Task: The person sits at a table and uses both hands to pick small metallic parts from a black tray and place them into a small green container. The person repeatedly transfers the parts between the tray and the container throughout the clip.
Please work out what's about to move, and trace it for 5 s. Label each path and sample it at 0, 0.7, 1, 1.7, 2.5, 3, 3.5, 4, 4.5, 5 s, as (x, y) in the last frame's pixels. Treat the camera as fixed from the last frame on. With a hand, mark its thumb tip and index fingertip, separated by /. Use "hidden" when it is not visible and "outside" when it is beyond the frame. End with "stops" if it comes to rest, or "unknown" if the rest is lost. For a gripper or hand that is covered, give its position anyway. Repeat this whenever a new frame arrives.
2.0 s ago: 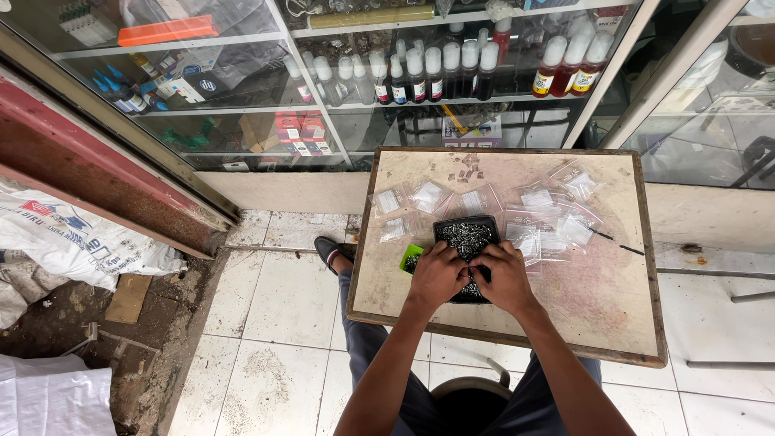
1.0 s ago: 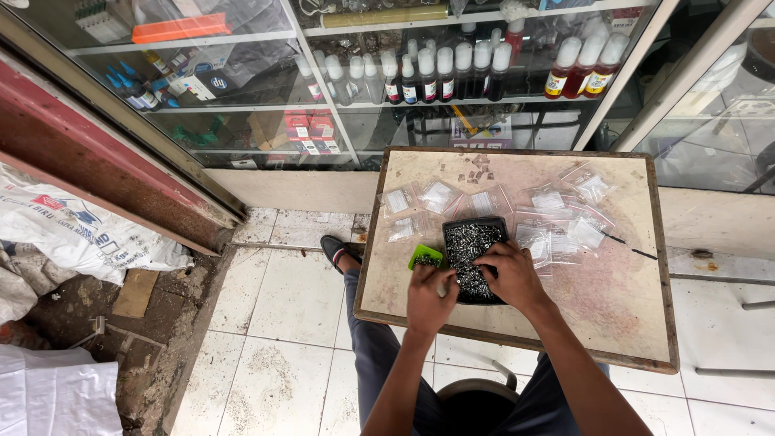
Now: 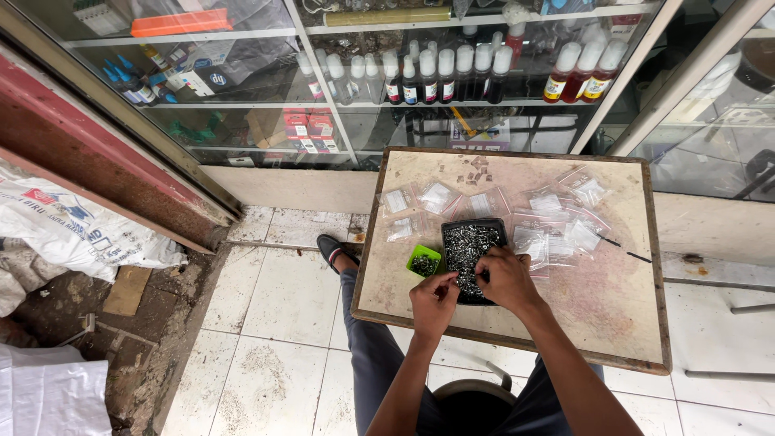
small metal part: (455, 277) (469, 276) (441, 266) hidden hidden hidden hidden hidden hidden hidden
small metal part: hidden hidden hidden hidden hidden hidden hidden (471, 255) (470, 258) (441, 257)
left hand: (452, 281)/(457, 273) (470, 273)/(467, 271) (445, 264)/(442, 263) (452, 266)/(448, 260) (470, 255)/(467, 251) (465, 257)/(466, 252) (460, 261)/(463, 250) (466, 262)/(470, 251) (468, 266)/(471, 256) (443, 257)/(437, 251)
right hand: (478, 280)/(480, 277) (475, 280)/(475, 278) (472, 272)/(473, 271) (487, 261)/(480, 256) (490, 260)/(485, 257) (488, 260)/(484, 256) (475, 263)/(472, 257) (476, 257)/(476, 256) (475, 261)/(474, 259) (479, 254)/(480, 256)

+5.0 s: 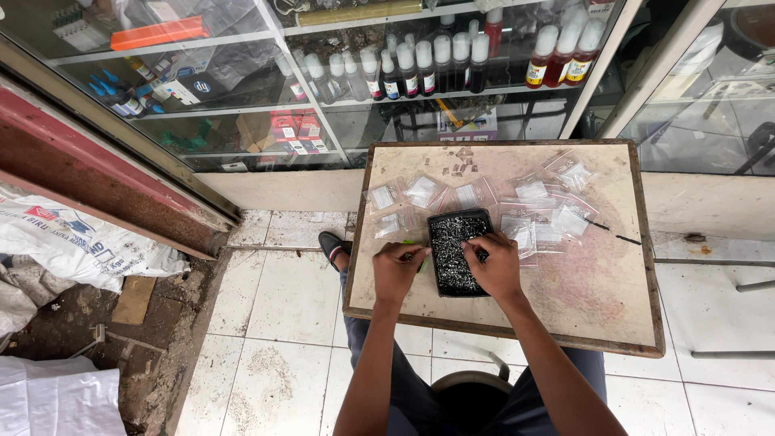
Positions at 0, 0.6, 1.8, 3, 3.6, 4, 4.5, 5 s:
left hand: (429, 250)/(422, 244) (445, 239)/(446, 234) (452, 241)/(452, 236) (454, 256)/(453, 252) (454, 258)/(456, 252) stops

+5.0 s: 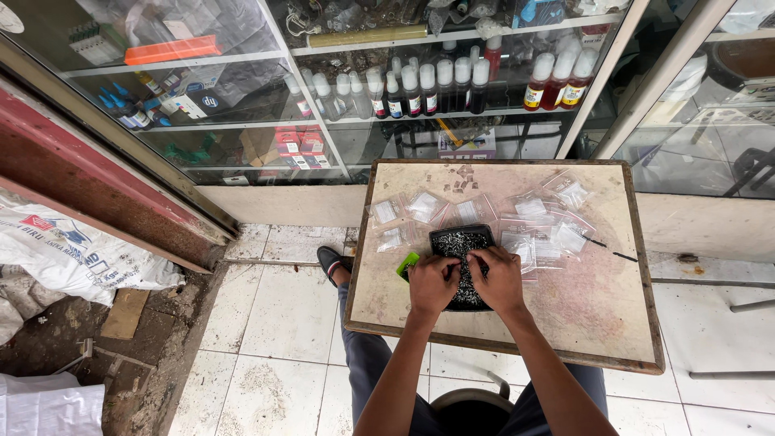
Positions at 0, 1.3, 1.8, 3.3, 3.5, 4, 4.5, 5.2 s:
left hand: (455, 268)/(459, 262) (447, 292)/(444, 289) (449, 292)/(445, 291) (441, 278)/(440, 270) (442, 279)/(442, 271) (457, 269)/(457, 264) (456, 273)/(458, 268) (457, 275)/(459, 276)

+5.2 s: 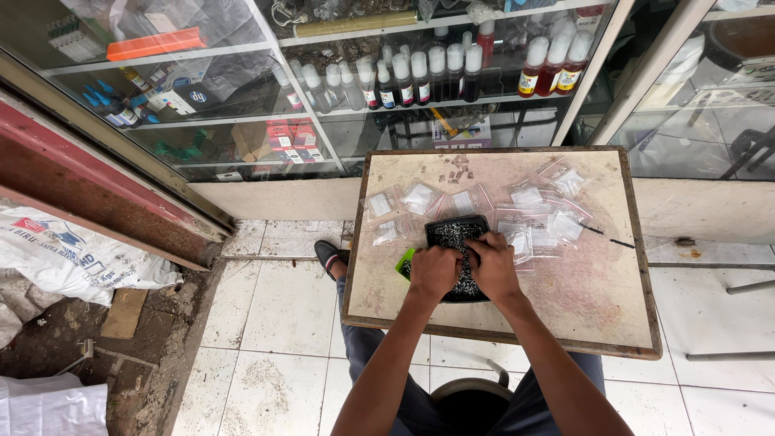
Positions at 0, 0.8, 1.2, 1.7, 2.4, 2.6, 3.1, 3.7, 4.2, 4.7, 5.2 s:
small metal part: hidden hidden hidden hidden hidden (452, 246) (463, 248) (461, 256) (408, 260) hidden hidden
left hand: (455, 266)/(457, 268) (408, 260)/(407, 257) (407, 268)/(407, 266) (454, 260)/(454, 257) (453, 259)/(457, 251) (450, 250)/(455, 243) (465, 246)/(463, 242) (462, 258)/(460, 250) (408, 260)/(408, 256) (440, 251)/(442, 249) (443, 254)/(441, 252)

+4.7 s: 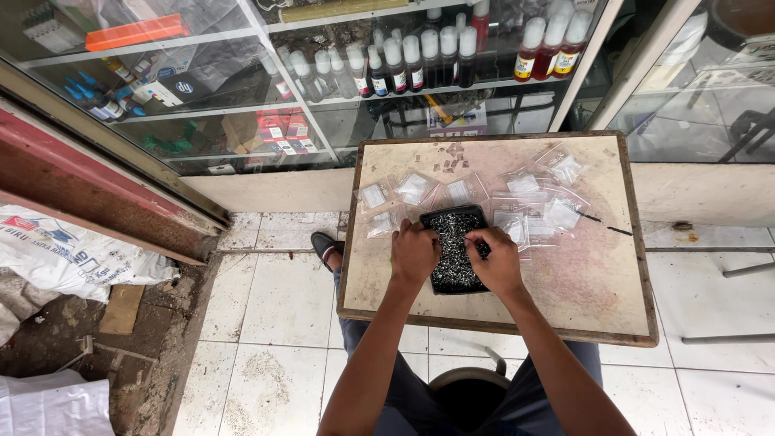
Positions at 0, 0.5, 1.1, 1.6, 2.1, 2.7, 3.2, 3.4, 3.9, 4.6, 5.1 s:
left hand: (436, 243)/(437, 241) (438, 246)/(437, 244) (399, 261)/(399, 259) (430, 242)/(434, 236) (429, 243)/(433, 243) (407, 247)/(408, 245) (445, 238)/(447, 232) (453, 234)/(456, 223) (453, 241)/(452, 232) stops

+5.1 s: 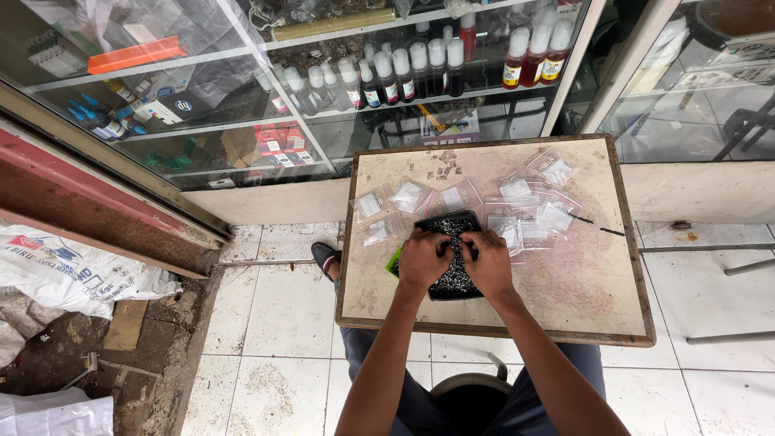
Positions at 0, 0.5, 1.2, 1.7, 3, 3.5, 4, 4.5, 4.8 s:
small metal part: hidden (459, 242) (456, 244) (430, 243) hidden hidden hidden hidden hidden
left hand: (449, 249)/(449, 240) (454, 258)/(456, 247) (455, 244)/(453, 242) (431, 243)/(430, 244) (455, 257)/(457, 250) (452, 256)/(454, 253) (389, 261)/(389, 260) (444, 255)/(447, 249) (444, 257)/(448, 248)
right hand: (462, 245)/(460, 236) (463, 242)/(461, 235) (457, 251)/(472, 246) (454, 251)/(467, 244) (480, 239)/(476, 237) (481, 238)/(476, 237) (476, 239)/(472, 237) (458, 259)/(460, 255) (457, 259)/(458, 250)

